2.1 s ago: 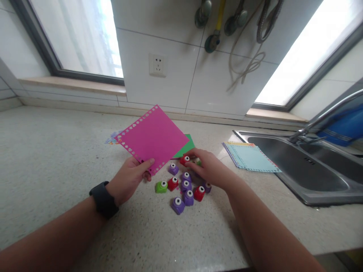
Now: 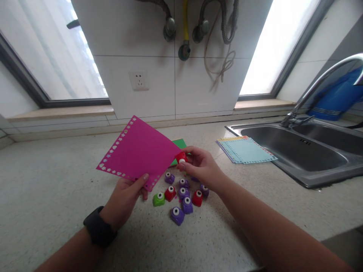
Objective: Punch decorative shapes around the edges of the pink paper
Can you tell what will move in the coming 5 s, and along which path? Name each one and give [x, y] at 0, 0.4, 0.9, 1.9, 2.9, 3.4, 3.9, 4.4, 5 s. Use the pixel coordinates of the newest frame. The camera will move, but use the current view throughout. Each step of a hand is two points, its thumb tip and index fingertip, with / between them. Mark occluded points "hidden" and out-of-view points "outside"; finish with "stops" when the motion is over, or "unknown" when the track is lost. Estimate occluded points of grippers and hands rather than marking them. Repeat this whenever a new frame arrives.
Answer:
pink paper sheet: [139, 153] [137, 153] [134, 155] [147, 154] [145, 156] [143, 156] [142, 157] stops
red craft punch: [181, 158] [181, 157] [186, 155] [166, 171] [160, 177] stops
left hand: [149, 176]/[148, 186] [149, 175]/[150, 186] [148, 175]/[147, 190] [154, 178]/[150, 194] [154, 180]/[152, 191] stops
right hand: [178, 166]/[179, 155] [177, 164]/[179, 153] [181, 164]/[182, 152] [167, 173]/[166, 172] [162, 175]/[164, 178] stops

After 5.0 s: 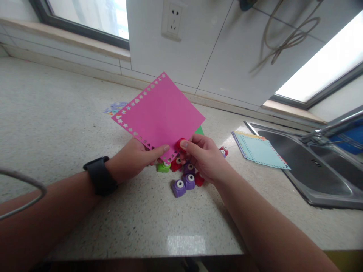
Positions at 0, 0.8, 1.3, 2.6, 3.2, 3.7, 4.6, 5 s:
pink paper sheet: [159, 116] [159, 120] [154, 114] [163, 115] [173, 121] [175, 120] [168, 113] [168, 114]
red craft punch: [181, 145] [181, 151] [180, 153] [190, 148] [189, 154] stops
left hand: [170, 147]/[163, 154] [172, 154]/[172, 146] [182, 166]/[182, 154] [167, 140]/[167, 141] [166, 142]/[164, 149] [169, 146]/[165, 152] [167, 141]/[163, 148] [170, 143]/[164, 149]
right hand: [179, 142]/[180, 147] [177, 151]/[179, 152] [172, 161]/[175, 153] [189, 148]/[188, 148] [202, 133]/[195, 145] [199, 133]/[197, 137] [221, 147]/[219, 150] [221, 160]/[220, 164]

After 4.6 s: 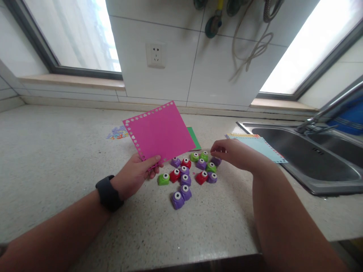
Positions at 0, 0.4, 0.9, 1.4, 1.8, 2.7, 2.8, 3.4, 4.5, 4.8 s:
pink paper sheet: [159, 132] [160, 133] [160, 133] [160, 134] [160, 135] [158, 134] [158, 135] [159, 136] [151, 129] [156, 130]
green craft punch: [205, 156] [205, 156] [205, 156] [207, 157] [215, 134] [219, 130] [218, 131] [215, 138] [200, 145] [192, 147]
left hand: [162, 156]/[160, 162] [164, 157]/[161, 163] [164, 157]/[162, 163] [165, 157]/[161, 164] [164, 156]/[161, 162] [165, 159]/[164, 167] [166, 160]/[164, 168] [163, 161]/[163, 169] [161, 154]/[162, 163] [162, 155]/[163, 165]
right hand: [214, 153]/[213, 156] [215, 165]/[215, 169] [207, 158]/[200, 156] [209, 158]/[204, 155] [214, 140]/[217, 135] [215, 139]/[215, 125] [212, 141]/[208, 124] [206, 149]/[208, 135] [193, 155]/[193, 143] [185, 153]/[182, 146]

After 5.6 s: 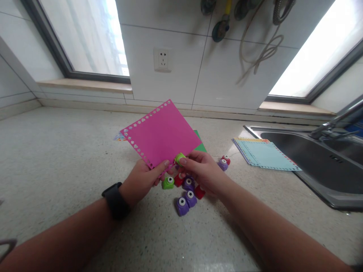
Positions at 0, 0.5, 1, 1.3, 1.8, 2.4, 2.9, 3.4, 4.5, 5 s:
pink paper sheet: [162, 134] [162, 138] [160, 138] [161, 138] [160, 137] [157, 136] [158, 132] [158, 134] [154, 133] [154, 132]
green craft punch: [180, 159] [180, 160] [179, 160] [180, 160] [181, 161] [191, 153] [201, 152] hidden hidden hidden
purple craft punch: [191, 199] [191, 199] [191, 199] [191, 199] [191, 199] [191, 199] [191, 199] [191, 199] [190, 198] [179, 186]
left hand: [170, 161]/[167, 170] [171, 163]/[168, 169] [172, 163]/[170, 167] [172, 164]/[170, 169] [173, 166]/[172, 171] [170, 162]/[171, 171] [161, 158]/[168, 156] [158, 161]/[168, 156] stops
right hand: [178, 160]/[176, 161] [177, 158]/[177, 164] [176, 159]/[177, 164] [176, 159]/[177, 164] [177, 161]/[178, 164] [190, 151]/[190, 155] [197, 149]/[200, 156] [201, 153]/[206, 159] [192, 211]/[190, 192] [186, 191]/[179, 184]

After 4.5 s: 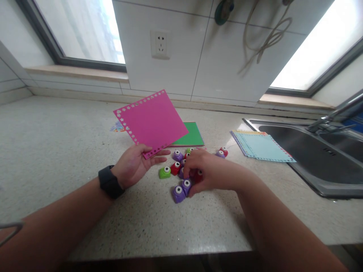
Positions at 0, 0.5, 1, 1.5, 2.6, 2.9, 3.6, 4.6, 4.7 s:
purple craft punch: [187, 187] [176, 175] [176, 176] [176, 176] [175, 176] [177, 173] [207, 133] [197, 140] [196, 140]
left hand: [154, 149]/[164, 145] [155, 148]/[165, 146] [155, 148]/[165, 145] [155, 149]/[165, 145] [156, 148]/[166, 146] [160, 143]/[166, 145] [162, 145]/[163, 146] [167, 149]/[167, 149] [168, 149]/[167, 151]
right hand: [188, 198]/[187, 181] [183, 180]/[176, 173] [191, 163]/[191, 166] [193, 159]/[190, 161] [175, 182]/[173, 168] [178, 178]/[175, 170] [200, 142]/[211, 126] [190, 147]/[192, 138] [191, 144]/[190, 139]

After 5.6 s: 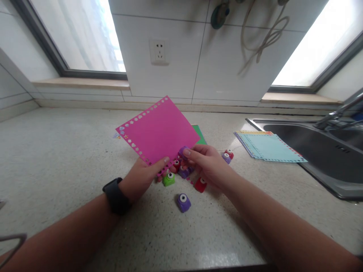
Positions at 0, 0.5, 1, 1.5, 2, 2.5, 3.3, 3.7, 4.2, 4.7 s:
purple craft punch: [184, 153] [183, 152] [183, 153] [182, 155] [183, 156] [187, 152] [188, 174] [189, 183] [190, 188] [190, 188]
left hand: [171, 156]/[171, 166] [171, 156]/[171, 164] [172, 157]/[171, 165] [172, 158]/[173, 164] [174, 160]/[176, 165] [172, 158]/[171, 166] [163, 151]/[164, 162] [165, 151]/[167, 153] stops
right hand: [182, 151]/[180, 156] [178, 151]/[181, 157] [178, 151]/[181, 159] [178, 151]/[180, 158] [179, 152]/[180, 158] [184, 147]/[185, 152] [183, 181]/[190, 177] [187, 190]/[190, 184] [197, 155]/[200, 156] [200, 151]/[199, 153]

